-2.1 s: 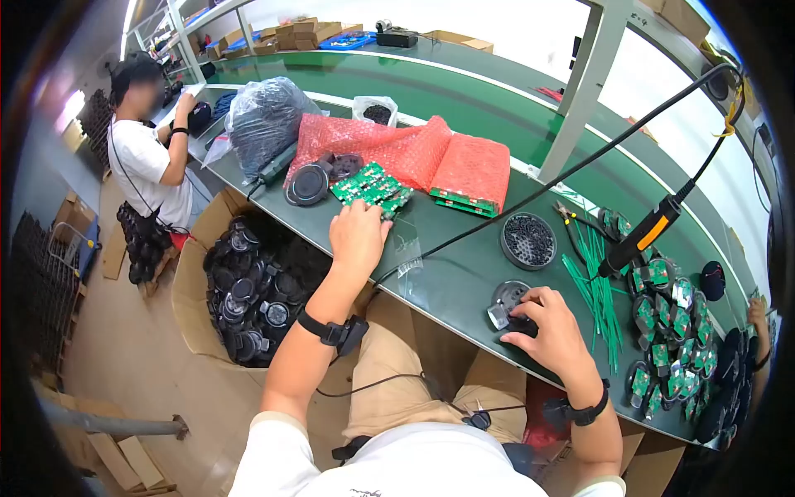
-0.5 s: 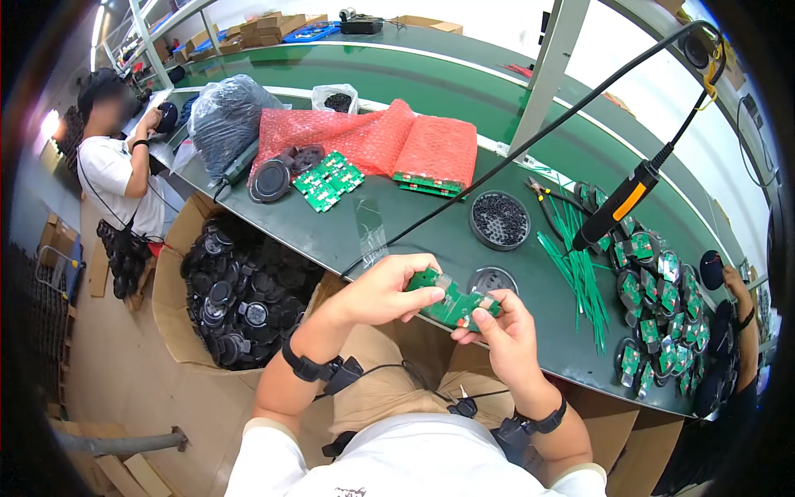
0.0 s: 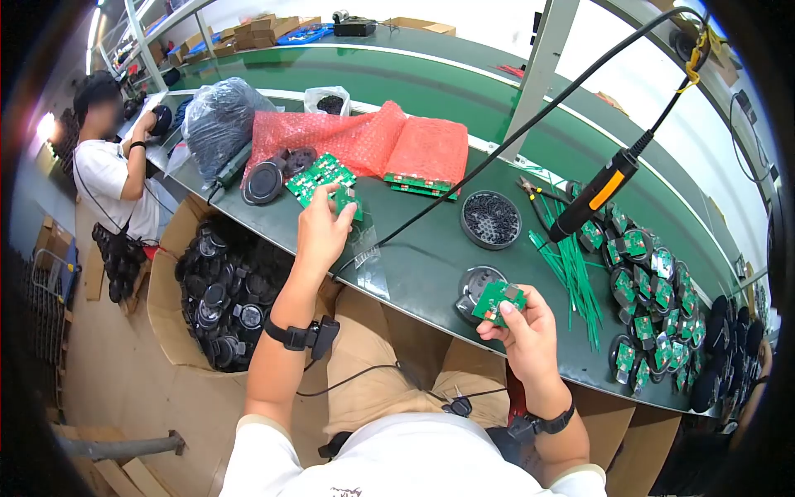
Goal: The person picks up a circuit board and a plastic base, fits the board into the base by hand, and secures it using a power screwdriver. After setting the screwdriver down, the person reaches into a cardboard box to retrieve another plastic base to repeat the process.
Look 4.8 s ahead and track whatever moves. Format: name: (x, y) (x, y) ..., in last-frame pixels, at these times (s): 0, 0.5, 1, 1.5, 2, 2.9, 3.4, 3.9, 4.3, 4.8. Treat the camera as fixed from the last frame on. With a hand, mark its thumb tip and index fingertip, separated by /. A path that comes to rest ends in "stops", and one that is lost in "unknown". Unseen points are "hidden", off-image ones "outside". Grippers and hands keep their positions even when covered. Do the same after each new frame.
small green circuit board: (498, 302) (517, 295) (495, 313) (484, 304) (484, 293) hidden hidden hidden hidden hidden
left hand: (351, 208)/(337, 190) (458, 316)/(466, 290) (480, 328)/(483, 304) (475, 312)/(471, 293) (465, 333)/(474, 280) (473, 314)/(474, 291) (468, 311)/(477, 290) stops
right hand: (504, 302)/(502, 294) (518, 299)/(528, 274) (499, 316)/(504, 298) (500, 309)/(501, 290) (498, 293)/(495, 280) (494, 313)/(491, 291) stops

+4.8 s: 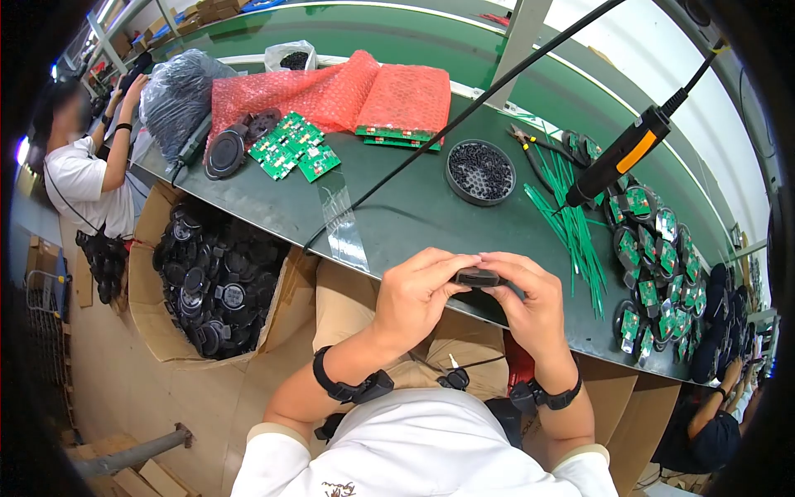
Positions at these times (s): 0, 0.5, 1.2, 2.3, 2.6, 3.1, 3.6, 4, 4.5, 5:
black and orange power screwdriver: (622, 154) (622, 154) (622, 154) (622, 154) (622, 154) (622, 154) (622, 154) (622, 154) (624, 195) (624, 218)
left hand: (458, 278)/(474, 255) (467, 284)/(473, 258) (471, 288)/(482, 262) (458, 318)/(464, 289) (467, 320)/(472, 286) (467, 318)/(472, 285) (468, 316)/(474, 286) (482, 281)/(477, 256) (469, 161)/(465, 152) (465, 149)/(469, 145)
right hand: (488, 287)/(484, 264) (487, 284)/(487, 266) (489, 285)/(488, 270) (495, 296)/(483, 284) (488, 278)/(485, 256) (491, 274)/(488, 257) (497, 273)/(496, 253) (575, 174)/(608, 138) (570, 205)/(576, 151) (592, 232)/(581, 178)

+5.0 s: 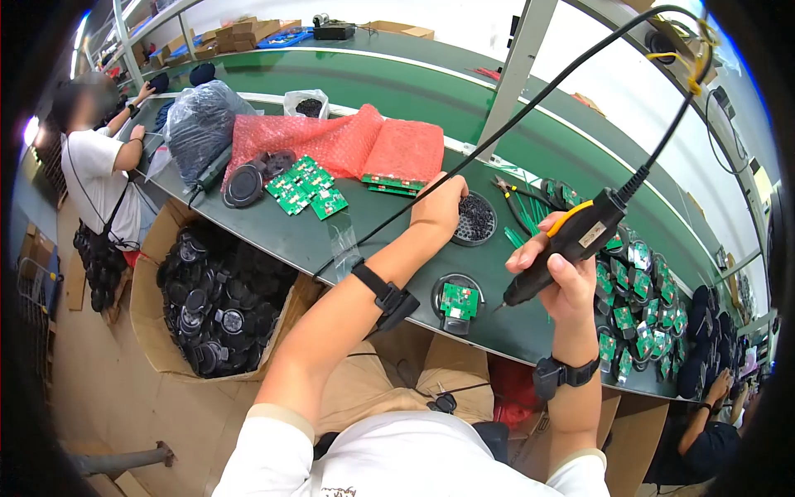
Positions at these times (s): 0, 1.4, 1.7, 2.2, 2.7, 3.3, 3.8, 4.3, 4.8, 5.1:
black and orange power screwdriver: (571, 242) (536, 230) (538, 230) (541, 233) (530, 233) (523, 232) (522, 231) (516, 227) (513, 228) (530, 218)
left hand: (454, 198)/(457, 194) (435, 282)/(443, 297) (436, 280)/(444, 297) (441, 283)/(452, 296) (460, 340)/(459, 299) stops
right hand: (547, 255)/(540, 217) (499, 222)/(504, 202) (501, 225)/(506, 202) (509, 227)/(511, 204) (491, 229)/(500, 211) (485, 230)/(494, 213) (480, 230)/(490, 211) (471, 231)/(481, 214) (469, 234)/(481, 219) (492, 223)/(496, 197)

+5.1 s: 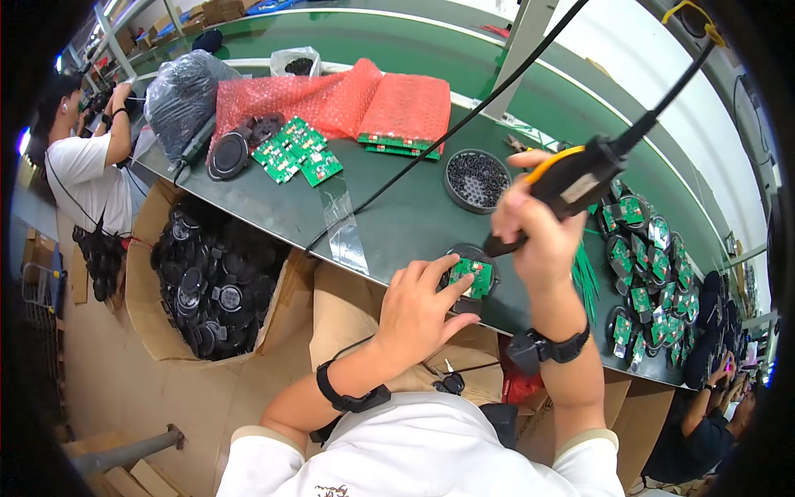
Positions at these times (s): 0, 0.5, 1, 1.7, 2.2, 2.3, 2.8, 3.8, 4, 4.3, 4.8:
small green circuit board: (471, 278) (472, 282) (483, 296) (635, 307) (675, 307) (677, 306) hidden hidden hidden hidden hidden
small green circuit board: (320, 168) (320, 168) (320, 168) (320, 168) (320, 168) (320, 168) (319, 166) (475, 275) (471, 276) (469, 278) (499, 279)
round black plastic base: (470, 276) (472, 280) (483, 290) (635, 305) (675, 307) (677, 306) hidden hidden hidden hidden hidden
round black plastic base: (229, 155) (229, 155) (229, 155) (229, 155) (229, 155) (229, 155) (229, 155) (233, 151) (223, 146) (335, 239) (445, 265)
black and orange power screwdriver: (562, 189) (609, 141) stops
left hand: (468, 320)/(470, 277) (460, 324)/(467, 265) (471, 340)/(477, 281) unknown
right hand: (515, 191)/(519, 160) (576, 254)/(591, 234) (507, 306)/(515, 284) unknown

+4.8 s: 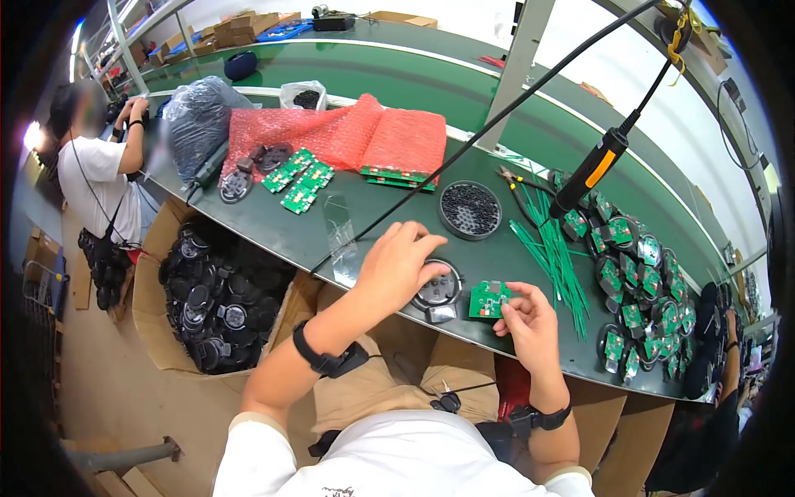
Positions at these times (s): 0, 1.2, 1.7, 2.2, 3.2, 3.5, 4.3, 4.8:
small green circuit board: (489, 299) (453, 287) (447, 291) (448, 288) hidden hidden hidden hidden
round black plastic base: (437, 287) (444, 289) (444, 290) (452, 302) stops
left hand: (444, 278)/(444, 247) (441, 331)/(440, 270) (437, 331)/(443, 287) (442, 310)/(438, 284) (438, 303)/(449, 281) stops
right hand: (503, 307)/(506, 285) (466, 284)/(464, 270) (457, 292)/(453, 279) (460, 314)/(456, 290) (462, 304)/(461, 281) (463, 306)/(460, 283) (470, 297)/(461, 289) (472, 295)/(463, 289)

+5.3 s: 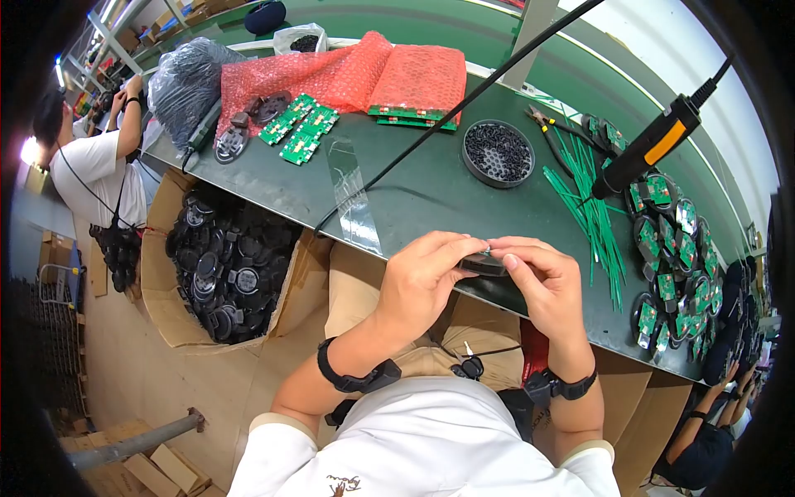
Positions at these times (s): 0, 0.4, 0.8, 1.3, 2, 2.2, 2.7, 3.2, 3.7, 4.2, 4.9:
left hand: (458, 264)/(480, 241) (458, 264)/(480, 245) (460, 268)/(480, 247) (478, 280)/(483, 252) (477, 280)/(482, 256) (479, 285)/(480, 258) (475, 278)/(473, 256) (473, 304)/(472, 270) stops
right hand: (505, 257)/(494, 252) (499, 276)/(495, 253) (490, 280)/(497, 259) (490, 282)/(500, 262) (492, 284)/(498, 267) (490, 288)/(497, 269) (492, 279)/(496, 260) (499, 272)/(495, 249) (485, 253)/(487, 236) (487, 251)/(488, 239) (495, 248)/(490, 237)

